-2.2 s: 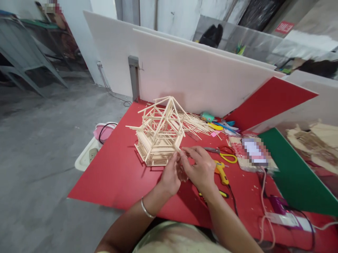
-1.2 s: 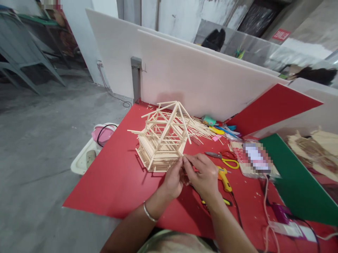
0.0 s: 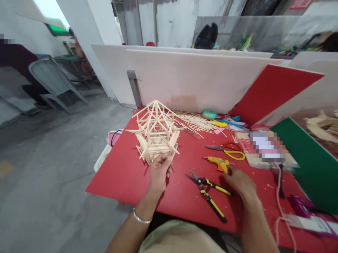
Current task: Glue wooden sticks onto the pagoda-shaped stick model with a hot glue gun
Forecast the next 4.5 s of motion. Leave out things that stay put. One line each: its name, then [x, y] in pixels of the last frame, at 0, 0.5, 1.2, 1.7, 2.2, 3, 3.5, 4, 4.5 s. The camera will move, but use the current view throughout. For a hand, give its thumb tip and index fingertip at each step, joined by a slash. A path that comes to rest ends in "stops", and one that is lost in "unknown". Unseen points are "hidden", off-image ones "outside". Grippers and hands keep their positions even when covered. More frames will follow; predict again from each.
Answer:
yellow hot glue gun: [220, 164] [246, 165] [217, 145] [209, 148] [210, 149] [211, 150] [209, 150] [209, 152] [217, 156]
pagoda-shaped wooden stick model: [157, 134] [165, 137] [162, 136] stops
left hand: [171, 157]/[170, 160] [169, 156]/[167, 157] [166, 153]/[163, 143] stops
right hand: [225, 173]/[227, 170] [230, 173]/[226, 169] [201, 155]/[199, 153] [196, 156]/[194, 154] [196, 158]/[194, 155] [196, 157]/[195, 154] [196, 158]/[194, 155] [196, 160]/[194, 155] [200, 163]/[200, 164]

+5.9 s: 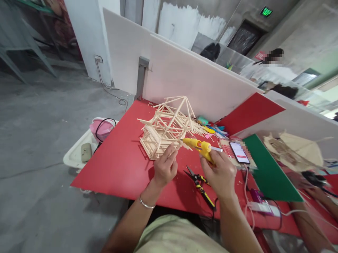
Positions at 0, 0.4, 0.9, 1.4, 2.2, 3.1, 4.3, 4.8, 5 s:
yellow hot glue gun: [200, 146] [195, 147] [212, 148] [204, 145] [201, 145] [199, 146] [235, 150] [239, 152] [239, 152]
pagoda-shaped wooden stick model: [166, 129] [165, 130] [166, 130] [166, 129] [166, 129] [167, 129] [176, 127] stops
left hand: [173, 160]/[178, 150] [173, 160]/[178, 152] [173, 160]/[179, 152] [172, 161]/[178, 154] [172, 161]/[178, 153] [172, 161]/[178, 154] [181, 145]/[182, 141] [182, 141]/[180, 139] [183, 141]/[181, 140]
right hand: [203, 156]/[204, 155] [201, 156]/[202, 154] [211, 159]/[214, 159] [206, 155]/[208, 153] [204, 155]/[205, 153] [203, 155]/[204, 153] [224, 158]/[225, 157] [226, 160]/[228, 163] [225, 160]/[227, 163]

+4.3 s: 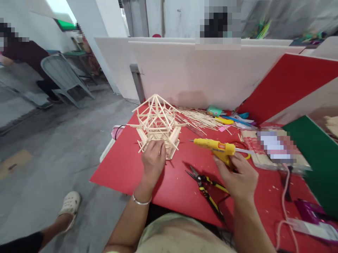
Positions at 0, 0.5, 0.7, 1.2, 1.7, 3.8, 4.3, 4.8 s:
yellow hot glue gun: [220, 148] [227, 150] [227, 149] [226, 151] [221, 152] [220, 164] stops
left hand: [163, 145]/[166, 141] [167, 141]/[167, 139] [168, 141]/[168, 139] [168, 142]/[169, 141] [163, 148]/[164, 147] [130, 187]/[131, 189] [160, 181]/[161, 179] [163, 178]/[164, 172]
right hand: [217, 158]/[219, 157] [223, 160]/[227, 163] [224, 160]/[227, 163] [223, 161]/[226, 164] [218, 162]/[219, 162] [223, 169]/[223, 164] [161, 182]/[159, 175] [181, 185]/[179, 180]

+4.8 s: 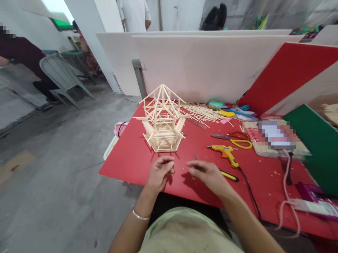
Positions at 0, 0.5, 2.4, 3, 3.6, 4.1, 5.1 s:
yellow hot glue gun: [226, 151] [226, 151] hidden [197, 120] [197, 123] [198, 118] [200, 116]
left hand: [173, 163]/[172, 159] [187, 160]/[188, 159] [176, 148]/[176, 146] [175, 152]/[177, 152] [173, 152]/[174, 154] [173, 151]/[174, 159] [173, 148]/[174, 149]
right hand: [190, 169]/[187, 166] [243, 226]/[235, 207] unknown

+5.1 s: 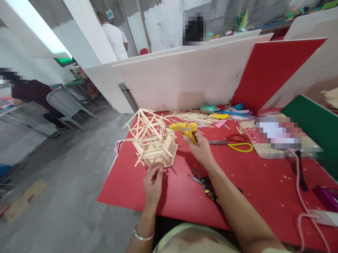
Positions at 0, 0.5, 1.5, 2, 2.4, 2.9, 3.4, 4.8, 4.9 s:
yellow hot glue gun: [186, 129] [187, 129] [184, 129] [185, 129] [176, 130] [172, 133] [174, 133] [153, 156] [152, 158]
left hand: [162, 168]/[164, 168] [162, 168]/[165, 167] [162, 170]/[165, 170] [162, 170]/[165, 171] [156, 168]/[164, 170] [155, 170]/[158, 166] [159, 174]/[161, 178] [142, 170]/[146, 172] [140, 169]/[143, 168]
right hand: [185, 136]/[186, 136] [185, 137]/[186, 137] [183, 136]/[183, 136] [184, 137]/[184, 135] [178, 139]/[177, 129] [180, 140]/[176, 129] [180, 140]/[178, 129] [164, 162]/[156, 152] [164, 164]/[156, 154]

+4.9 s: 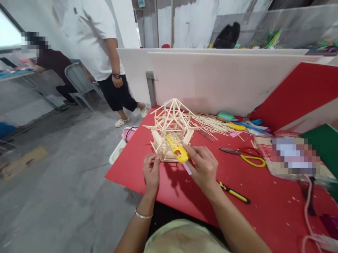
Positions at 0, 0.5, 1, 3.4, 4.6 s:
yellow hot glue gun: [177, 148] [193, 138] [202, 137] [250, 171] [249, 170]
pagoda-shaped wooden stick model: [172, 131] [172, 132] [178, 135] stops
left hand: [157, 157]/[159, 157] [163, 155]/[163, 150] [178, 162]/[179, 161] [171, 165]/[172, 171] unknown
right hand: [188, 156]/[184, 145] [194, 147]/[196, 144] [205, 146]/[209, 139] [255, 178]/[257, 180] [191, 161]/[187, 156]

